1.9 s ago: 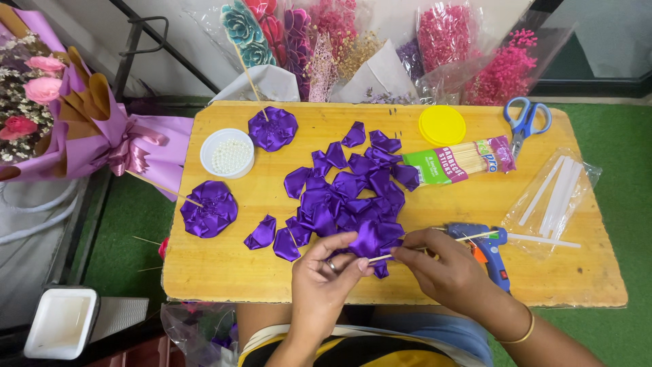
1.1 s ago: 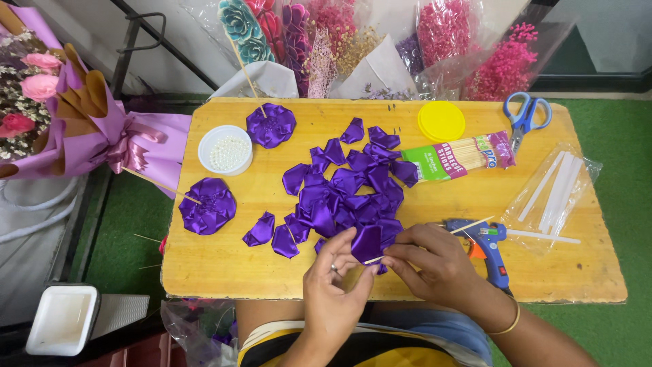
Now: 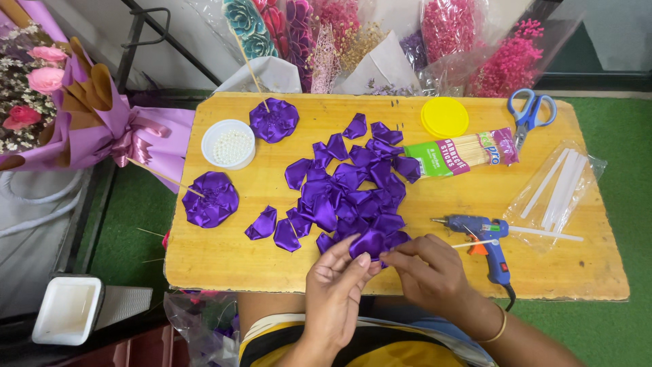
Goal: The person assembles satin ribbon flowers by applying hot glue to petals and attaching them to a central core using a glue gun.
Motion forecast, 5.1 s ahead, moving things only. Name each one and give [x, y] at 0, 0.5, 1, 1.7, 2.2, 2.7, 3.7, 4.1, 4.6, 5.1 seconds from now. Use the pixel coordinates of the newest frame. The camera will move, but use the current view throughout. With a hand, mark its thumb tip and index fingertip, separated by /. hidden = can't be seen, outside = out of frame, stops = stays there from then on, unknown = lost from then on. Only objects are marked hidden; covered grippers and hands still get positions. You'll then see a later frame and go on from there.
wooden skewer stem: [438, 250] [420, 278] [386, 280] [388, 294] [388, 293] [388, 286] [365, 331] [369, 322] [374, 291] [518, 249]
purple satin petal (flower core): [368, 245] [367, 260] [367, 265] [368, 278] [370, 277] [375, 269] [346, 316] [346, 307] [358, 276] [508, 226]
left hand: [369, 264]/[363, 244] [377, 283]/[363, 270] [374, 288]/[358, 274] [382, 301]/[376, 272] [383, 298]/[367, 282] [373, 293]/[368, 267] [360, 330]/[341, 298] [363, 324]/[344, 289] [383, 306]/[364, 261] [228, 160]/[238, 146]
right hand: [400, 260]/[386, 263] [394, 282]/[387, 276] [391, 286]/[383, 288] [386, 303]/[382, 300] [391, 298]/[385, 301] [395, 291]/[386, 299] [369, 333]/[370, 349] [370, 330]/[361, 333] [374, 297]/[375, 314] [489, 257]/[507, 253]

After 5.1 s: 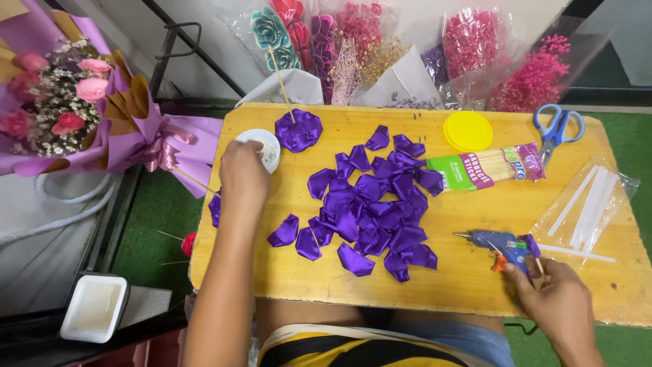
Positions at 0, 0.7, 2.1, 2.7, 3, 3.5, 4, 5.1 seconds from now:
blue hot glue gun: [504, 247] [522, 250] [509, 271] [507, 242] [497, 230] stops
wooden skewer stem: [540, 268] [550, 273] [542, 301] [531, 257] hidden hidden hidden hidden
purple satin petal (flower core): [530, 245] [543, 242] [543, 276] [523, 235] [507, 224] [484, 304] [477, 314] [474, 307]
white pearl bead: hidden hidden [422, 271] [385, 254] [382, 258] [459, 300] [473, 313] [468, 309]
left hand: [252, 170]/[263, 156] [254, 152]/[254, 147] [421, 283]/[425, 270] [384, 268]/[386, 255] [380, 270]/[382, 259] [454, 304]/[460, 296] [466, 312]/[473, 304] [475, 321]/[470, 299]
right hand: [509, 275]/[528, 272] [516, 285]/[523, 272] [488, 288]/[519, 275] [488, 276]/[517, 263] [481, 254]/[512, 261] [501, 311]/[473, 299] [495, 322]/[471, 308] [486, 316]/[467, 304]

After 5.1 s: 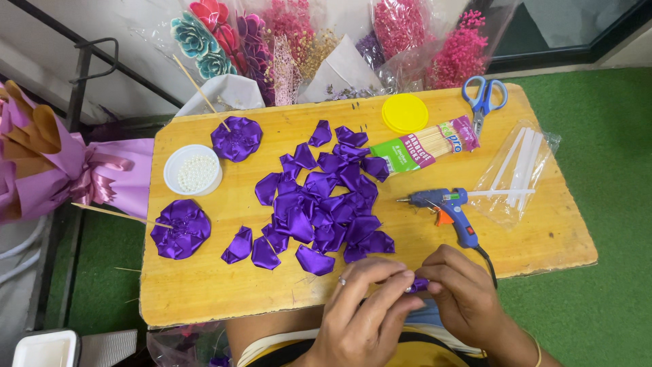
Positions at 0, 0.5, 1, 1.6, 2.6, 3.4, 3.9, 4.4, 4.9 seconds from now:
blue hot glue gun: [446, 204] [446, 204] [446, 204] [446, 204] [446, 204] [446, 204] [446, 204] [450, 205] [446, 233]
wooden skewer stem: hidden hidden [436, 291] [442, 279] [497, 241] [484, 226] [488, 228] [478, 216] [477, 251]
purple satin petal (flower core): [419, 284] [416, 289] [407, 295] [398, 289] [483, 226] [472, 209] [475, 213] [468, 196] [465, 231]
white pearl bead: [409, 288] [403, 294] [399, 298] [386, 294] [477, 222] hidden hidden hidden hidden
purple satin petal: [315, 261] [315, 261] [315, 261] [315, 261] [315, 261] [315, 261] [315, 261] [321, 259] [333, 245]
left hand: [417, 299]/[408, 279] [411, 295]/[406, 285] [417, 306]/[408, 286] [402, 305]/[399, 288] [240, 281]/[238, 268] [311, 274]/[303, 269] [294, 264]/[267, 235] [319, 252]/[321, 224] [331, 270]/[331, 244]
right hand: [434, 289]/[418, 281] [427, 292]/[414, 286] [421, 298]/[408, 292] [416, 288]/[408, 281] [472, 240]/[480, 245] [463, 235]/[480, 226] [464, 236]/[476, 231] [458, 236]/[474, 236] [433, 267]/[452, 254]

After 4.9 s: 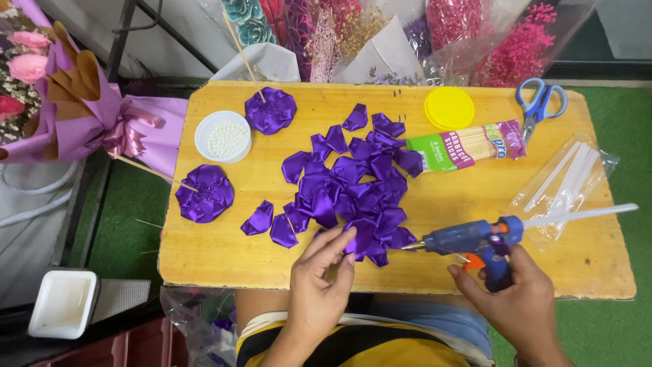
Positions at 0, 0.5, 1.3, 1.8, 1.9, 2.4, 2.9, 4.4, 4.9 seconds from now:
blue hot glue gun: [479, 244] [452, 258] [461, 246] [462, 229] [468, 221] [472, 208] [479, 215] stops
wooden skewer stem: [508, 268] hidden hidden hidden hidden hidden [467, 286] [430, 275] [417, 279]
purple satin petal (flower core): [498, 245] [462, 267] [475, 255] [476, 229] [478, 216] [476, 203] [460, 246] [405, 265] [395, 273]
white pearl bead: hidden hidden hidden hidden hidden hidden [458, 239] [402, 261] [391, 269]
purple satin petal: [359, 238] [367, 247] [370, 254] [376, 263] [373, 256] [358, 257] [375, 249] [392, 272] [383, 275]
left hand: [352, 262]/[356, 236] [358, 269]/[362, 243] [363, 276]/[367, 248] [364, 275]/[375, 261] [363, 269]/[368, 253] [355, 271]/[348, 242] [372, 266]/[376, 242] [399, 284]/[403, 260] [392, 291]/[400, 262]
right hand: [457, 276]/[479, 266] [443, 287]/[466, 276] [455, 275]/[480, 269] [456, 265]/[486, 255] [460, 256]/[484, 247] [467, 230]/[491, 228] [462, 272]/[447, 257] [422, 283]/[414, 270] [411, 290]/[408, 281]

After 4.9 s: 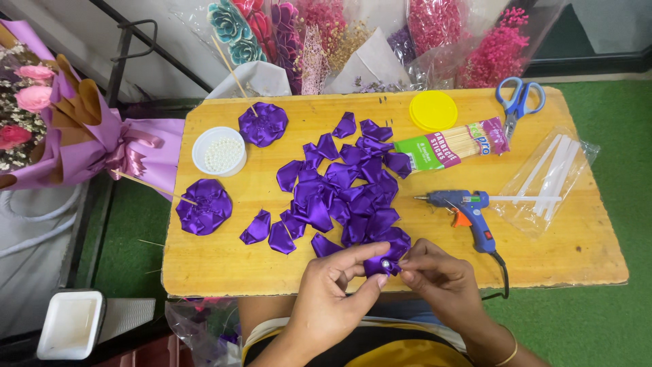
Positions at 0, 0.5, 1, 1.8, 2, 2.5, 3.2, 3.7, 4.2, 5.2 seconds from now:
wooden skewer stem: [411, 270] hidden hidden [394, 273] [393, 273] [390, 271] [396, 274] [403, 274] [400, 272] hidden
purple satin petal (flower core): [389, 266] [385, 265] [379, 263] [366, 262] [364, 262] [361, 262] [358, 265] [360, 261] [365, 255] [374, 295]
white pearl bead: [385, 263] [380, 263] [375, 262] [366, 261] [363, 261] [360, 262] [356, 264] [357, 259] [363, 253] [373, 294]
purple satin petal: [376, 267] [373, 267] [373, 266] [366, 266] [363, 265] [361, 267] [360, 270] [362, 267] [367, 263] [376, 298]
left hand: [385, 282]/[392, 254] [386, 278]/[392, 260] [385, 278]/[392, 252] [377, 268]/[386, 251] [386, 279]/[378, 237] [368, 274]/[370, 230] [359, 278]/[364, 231] [372, 291]/[366, 237] [382, 291]/[360, 232] [394, 306]/[370, 259]
right hand: [405, 282]/[402, 273] [401, 281]/[406, 274] [397, 282]/[394, 276] [393, 282]/[388, 275] [395, 280]/[386, 271] [389, 281]/[380, 271] [389, 282]/[388, 277] [388, 277]/[398, 279] [392, 275]/[393, 270] [387, 304]/[395, 293]

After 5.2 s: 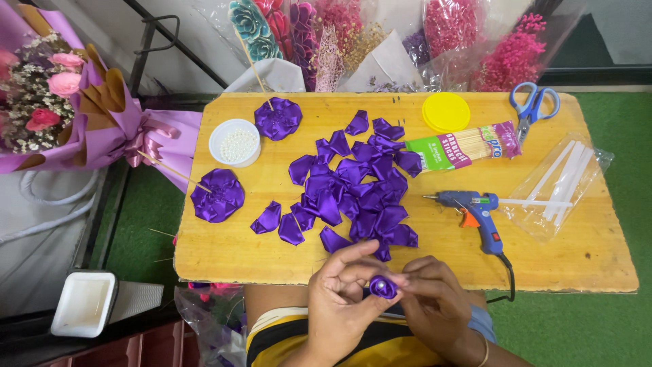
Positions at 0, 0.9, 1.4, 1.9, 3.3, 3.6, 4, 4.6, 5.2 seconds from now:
blue hot glue gun: [476, 209] [476, 209] [476, 209] [476, 209] [476, 209] [476, 209] [476, 209] [475, 207] [509, 204]
wooden skewer stem: hidden [344, 274] [342, 265] [371, 260] hidden hidden [527, 242] [508, 232] [530, 241]
purple satin petal (flower core): [382, 286] [287, 252] [299, 249] [331, 246] [380, 257] [385, 264] [513, 215] [494, 202] [537, 196]
white pearl bead: [381, 285] [286, 251] [297, 249] [330, 245] [381, 257] [387, 262] [513, 212] hidden hidden
purple satin petal: [383, 290] [291, 254] [301, 251] [334, 247] [380, 261] [385, 267] [513, 219] [495, 205] [537, 200]
left hand: [401, 297]/[379, 251] [308, 266]/[284, 230] [319, 261]/[295, 233] [353, 260]/[330, 232] [383, 274]/[380, 265] [381, 291]/[368, 255] [315, 251]/[309, 252] [346, 198]/[363, 172] [351, 185]/[365, 162]
right hand: [394, 297]/[402, 286] [617, 269]/[614, 282] unknown

